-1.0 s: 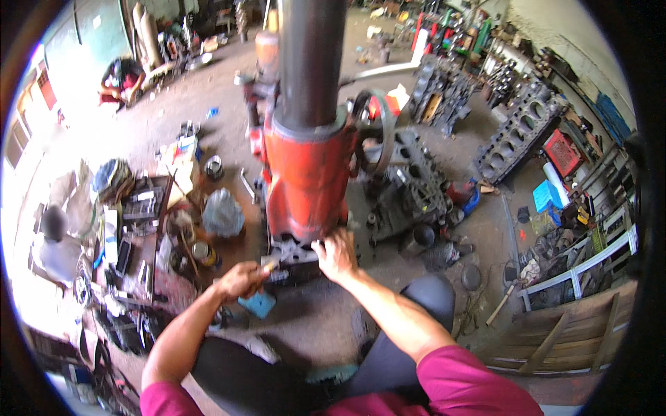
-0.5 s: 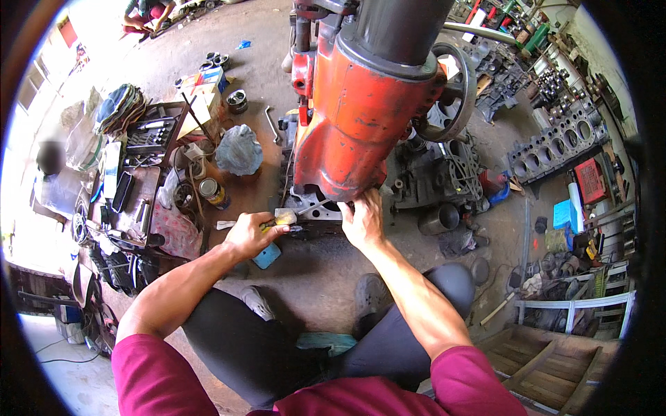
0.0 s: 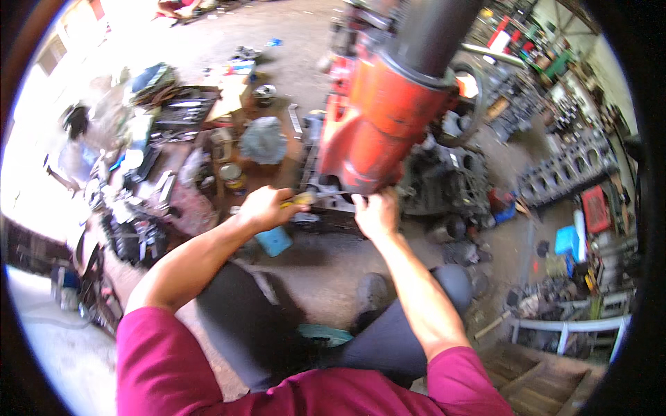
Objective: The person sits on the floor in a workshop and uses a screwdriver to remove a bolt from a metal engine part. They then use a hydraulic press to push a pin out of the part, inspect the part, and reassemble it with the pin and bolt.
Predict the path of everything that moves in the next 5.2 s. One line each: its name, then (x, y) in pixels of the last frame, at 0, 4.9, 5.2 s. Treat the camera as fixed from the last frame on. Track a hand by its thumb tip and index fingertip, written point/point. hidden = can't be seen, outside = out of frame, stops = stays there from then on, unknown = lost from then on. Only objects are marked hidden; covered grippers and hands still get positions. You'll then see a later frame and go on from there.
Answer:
yellow-handled screwdriver: (304, 199) (162, 169) (162, 169)
silver lever bar: (490, 53) (482, 42) (490, 42)
right hand: (355, 200)/(363, 192) (475, 40)/(473, 40) (475, 15)/(473, 35)

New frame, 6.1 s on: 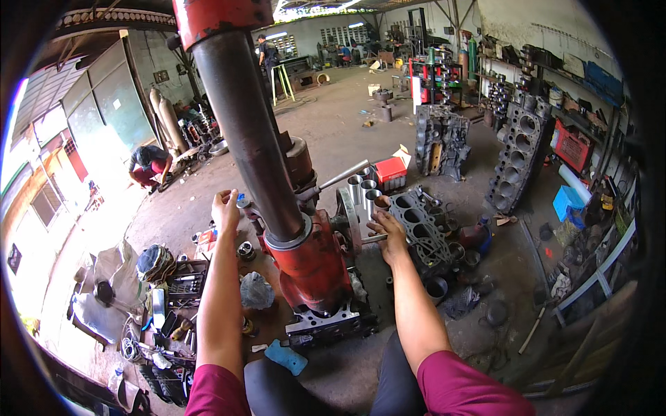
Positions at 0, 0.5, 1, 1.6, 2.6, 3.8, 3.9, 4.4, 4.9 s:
blue flat pad: (285, 358) (285, 358) (285, 358) hidden hidden (284, 354) (290, 352) (279, 360) (288, 343)
left hand: (233, 190)/(229, 193) (237, 194)/(244, 190) (235, 196)/(242, 192) (403, 174)/(382, 158) (349, 227)/(338, 210) (291, 359)/(286, 364) (292, 359)/(290, 364) (288, 375)/(287, 378) (299, 350)/(295, 348)
right hand: (383, 216)/(376, 213) (348, 226)/(339, 228) (348, 224)/(341, 227) (348, 222)/(339, 224) (353, 209)/(347, 226) (376, 191)/(372, 187) (375, 193)/(373, 190) (378, 239)/(385, 246) (329, 341)/(331, 337)

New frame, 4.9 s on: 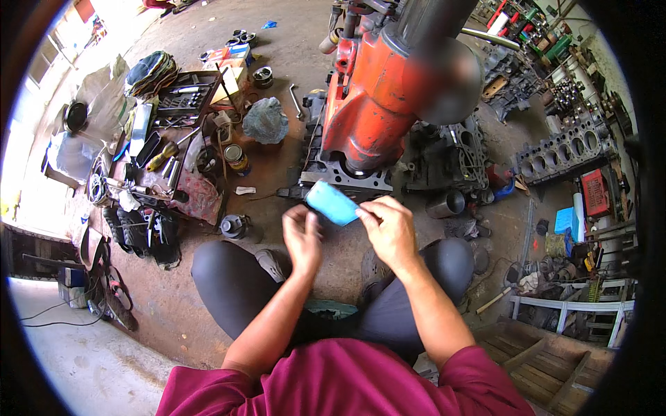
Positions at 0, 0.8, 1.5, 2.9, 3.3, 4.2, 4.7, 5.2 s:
blue flat pad: (333, 203) (344, 183) (344, 183) (339, 172) (340, 167) (345, 165) (346, 163) (346, 169)
small dark metal piece: hidden hidden hidden hidden hidden (324, 153) (337, 165) (332, 172)
left hand: (310, 209)/(304, 205) outside outside (237, 81)/(227, 81) (187, 175)/(173, 177) (332, 163)/(320, 157) (343, 175)/(332, 165) (290, 195)/(272, 179)
right hand: (361, 212)/(365, 207) (364, 197)/(369, 192) (363, 201)/(367, 197) (368, 182)/(377, 178) (366, 178)/(381, 175) (361, 166)/(381, 173) (366, 167)/(383, 171) (430, 191)/(438, 195)

